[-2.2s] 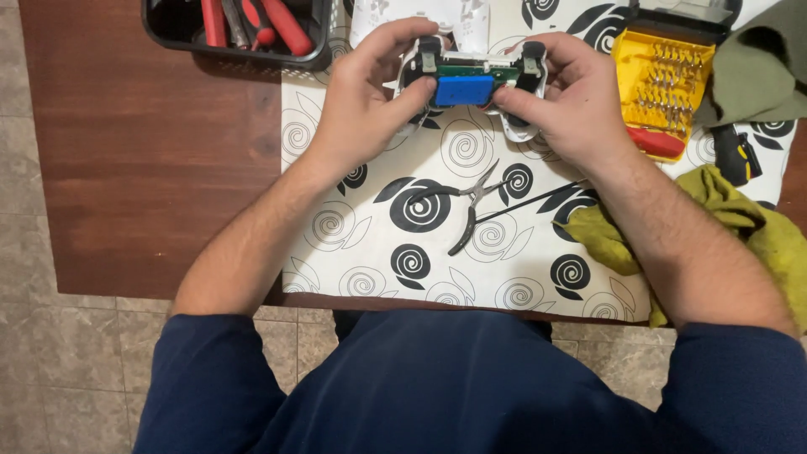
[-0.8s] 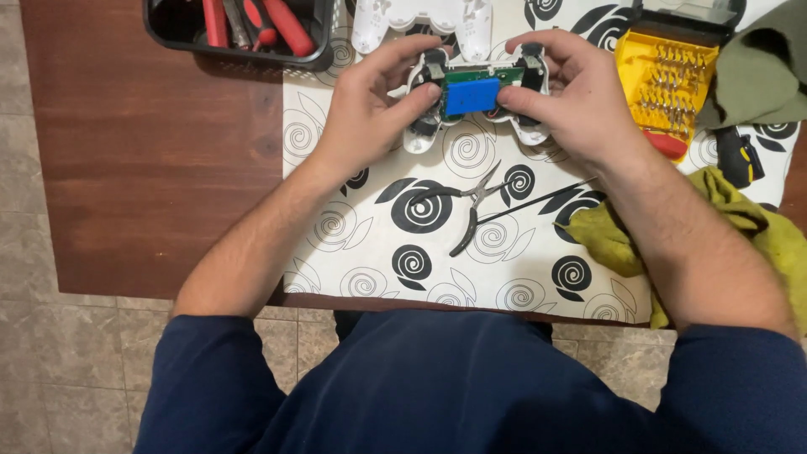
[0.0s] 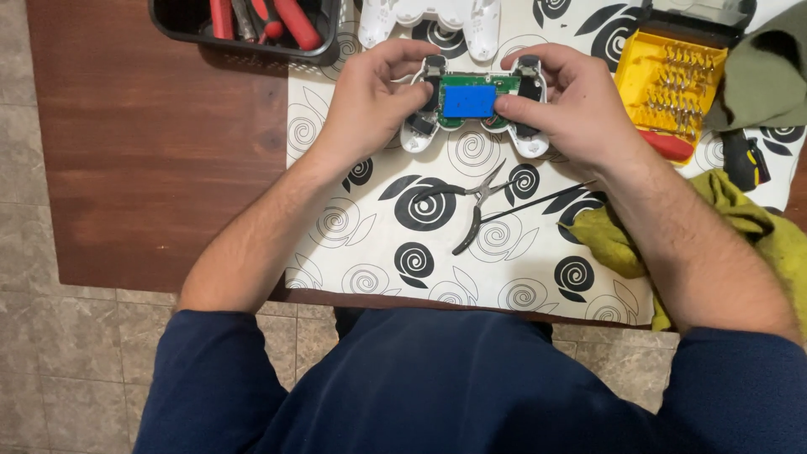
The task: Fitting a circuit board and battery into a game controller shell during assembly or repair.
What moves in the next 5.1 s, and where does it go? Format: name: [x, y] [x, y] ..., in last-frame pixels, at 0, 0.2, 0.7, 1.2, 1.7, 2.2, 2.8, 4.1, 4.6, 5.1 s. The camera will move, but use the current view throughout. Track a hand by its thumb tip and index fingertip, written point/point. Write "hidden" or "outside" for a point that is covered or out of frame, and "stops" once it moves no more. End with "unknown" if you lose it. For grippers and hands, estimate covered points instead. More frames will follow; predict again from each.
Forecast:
white game controller with exposed circuit board and blue battery: [475, 100] [479, 94] [482, 90] [482, 90] [483, 93] [487, 99] [503, 106] [548, 109] [550, 161] [550, 92]
left hand: [425, 88]/[439, 55] [429, 84]/[442, 44] [436, 80]/[438, 38] [437, 75]/[441, 36] [424, 69]/[438, 41] [430, 74]/[443, 50] [459, 124]/[474, 56] [565, 141]/[585, 113] [547, 123]/[568, 126] [541, 37]/[547, 35]
right hand: [495, 104]/[503, 67] [500, 98]/[510, 54] [502, 93]/[524, 41] [502, 93]/[523, 39] [503, 96]/[520, 40] [506, 100]/[510, 52] [525, 110]/[505, 82] [592, 109]/[556, 99] [638, 72]/outside [577, 93]/[563, 53]

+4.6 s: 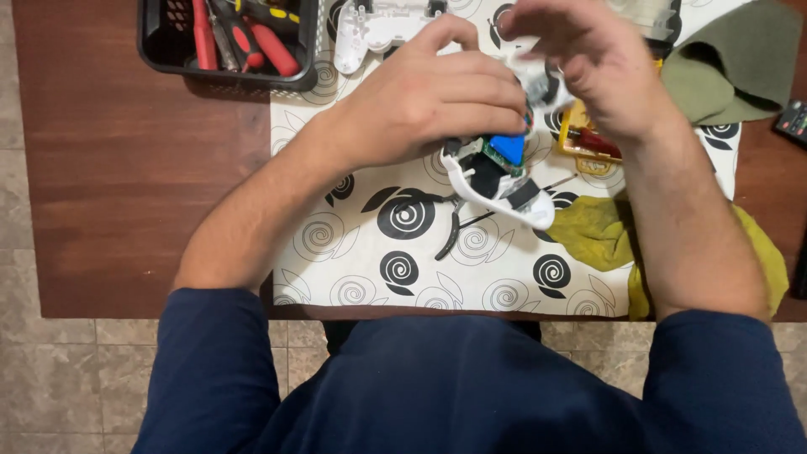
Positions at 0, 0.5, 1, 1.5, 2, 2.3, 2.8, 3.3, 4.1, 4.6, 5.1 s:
white game controller with exposed circuit board and blue battery: [507, 151] [502, 93] [482, 56] [489, 35] [494, 36] [498, 33] [502, 35] [507, 36] [498, 33] [496, 42] [502, 74]
left hand: [499, 116]/[520, 121] [487, 45]/[494, 44] [443, 89]/[442, 3] [445, 37]/[453, 9] [450, 37]/outside [449, 38]/outside [446, 36]/outside [466, 83]/outside [427, 10]/[436, 40] [425, 19]/[448, 26] [438, 111]/[465, 52]
right hand: [575, 72]/[520, 15] [527, 94]/[509, 59] [512, 77]/[522, 44] [525, 50]/[516, 27] [504, 77]/[514, 21] [534, 61]/[519, 24] [545, 61]/[521, 31] [537, 66]/[531, 22] [531, 68]/[525, 40] [528, 87]/[535, 32] [523, 119]/[528, 50]

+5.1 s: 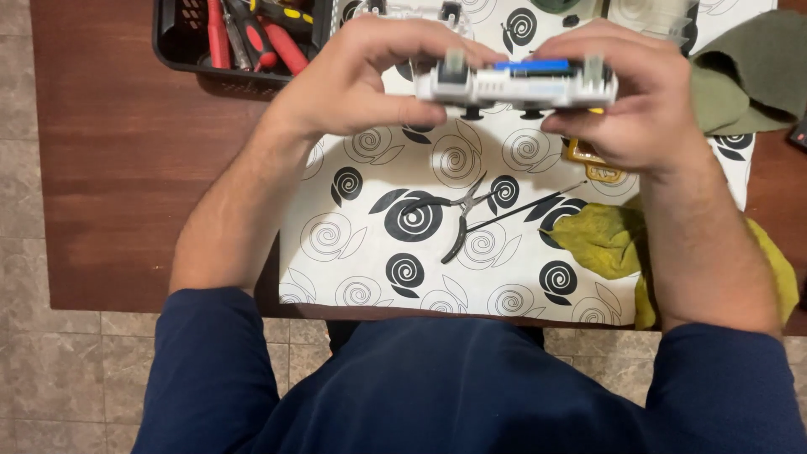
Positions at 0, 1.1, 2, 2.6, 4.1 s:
white game controller with exposed circuit board and blue battery: [517, 83] [520, 117] [530, 134] [529, 135] [474, 77]
left hand: [453, 118]/[482, 61] [429, 125]/[468, 115] [435, 141]/[478, 129] [427, 115]/[477, 130] [459, 102]/[469, 59]
right hand: [536, 127]/[543, 59] [575, 127]/[579, 102] [599, 115]/[601, 106] [622, 113]/[596, 113] [482, 131]/[474, 135]

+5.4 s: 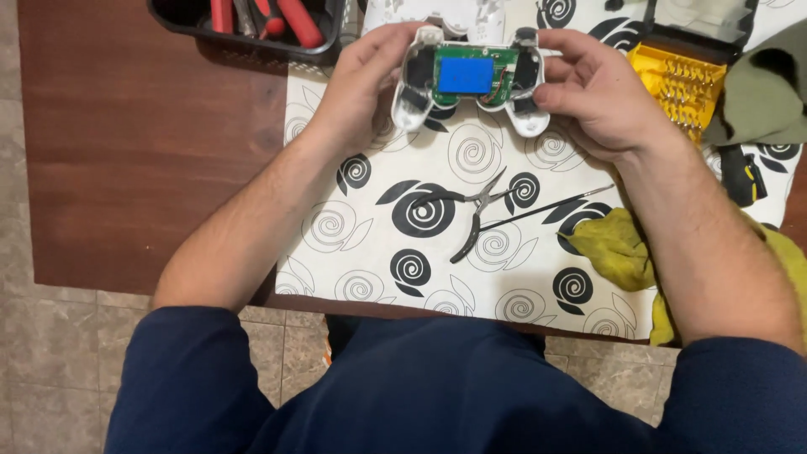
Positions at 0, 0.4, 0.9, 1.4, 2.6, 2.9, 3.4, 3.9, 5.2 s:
white game controller with exposed circuit board and blue battery: [470, 76] [487, 133] [488, 131] [487, 134] [496, 142] [495, 142] [489, 140] [492, 143] [498, 139]
left hand: [407, 37]/[434, 31] [439, 116]/[454, 82] [450, 161]/[459, 72] [457, 192]/[464, 91] [462, 205]/[468, 99] [462, 206]/[467, 100] [461, 206]/[467, 100] [462, 210]/[466, 101] [466, 217]/[462, 96]
right hand: [534, 104]/[532, 43] [535, 140]/[527, 87] [478, 142]/[490, 106] [491, 144]/[488, 118] [497, 152]/[492, 113] [496, 146]/[489, 115] [496, 152]/[489, 118] [499, 162]/[488, 120] [510, 150]/[507, 108]

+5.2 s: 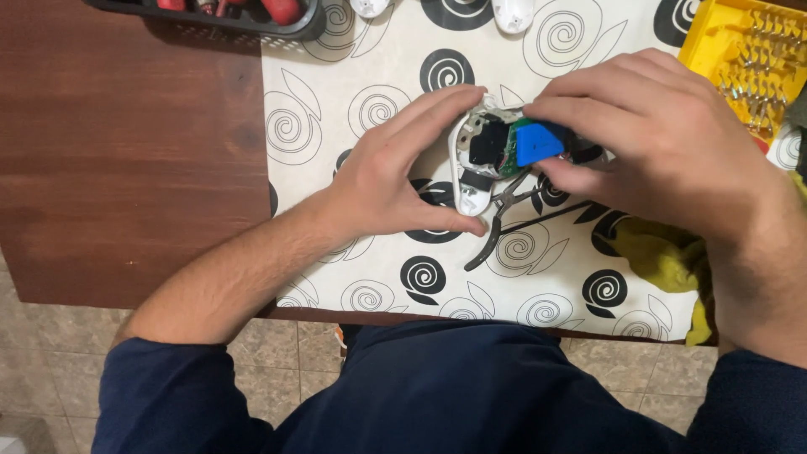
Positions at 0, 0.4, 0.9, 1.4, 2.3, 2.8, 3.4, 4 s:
white game controller with exposed circuit board and blue battery: [520, 146] [514, 150] [512, 150] [512, 140] [514, 135] [518, 129] [528, 150] [529, 147]
left hand: [480, 239]/[475, 95] [487, 245]/[475, 101] [489, 245]/[478, 105] [484, 236]/[476, 98] [481, 234]/[477, 98] [480, 225]/[468, 84] [400, 58]/[392, 13] [447, 221]/[450, 176]
right hand: [533, 156]/[532, 107] [529, 156]/[524, 120] [530, 152]/[524, 123] [515, 143]/[523, 126] [517, 147]/[524, 123] [544, 153]/[546, 114] [559, 173]/[560, 137] [558, 166]/[553, 152]

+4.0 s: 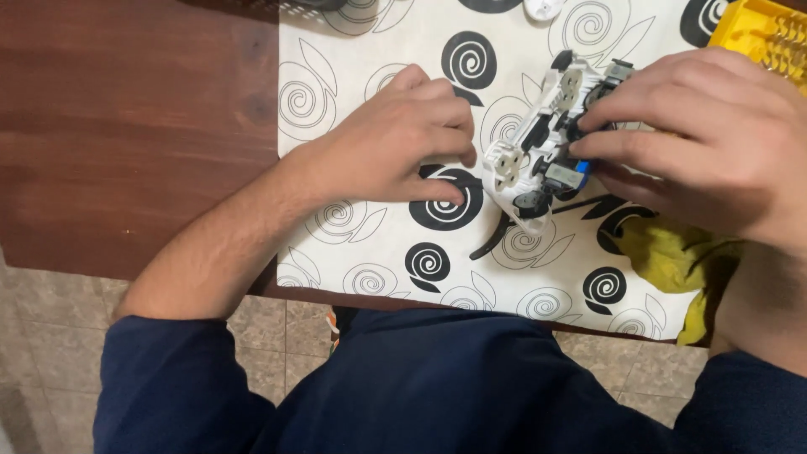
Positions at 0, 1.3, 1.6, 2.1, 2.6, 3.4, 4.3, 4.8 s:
white game controller with exposed circuit board and blue battery: [552, 139] [564, 119] [574, 117] [572, 118] [564, 93] [540, 89] [546, 97] [575, 86]
left hand: [458, 210]/[465, 164] [500, 197]/[513, 153] [501, 199]/[511, 160] [502, 204]/[510, 169] [503, 185]/[513, 138] [491, 150]/[496, 116] [500, 162]/[505, 125] [526, 180]/[525, 140]
right hand: [580, 160]/[577, 145] [603, 160]/[589, 141] [599, 156]/[594, 159] [599, 163]/[569, 166] [595, 128]/[579, 119] [560, 103]/[535, 92] [565, 146]/[553, 110] [592, 107]/[556, 68]

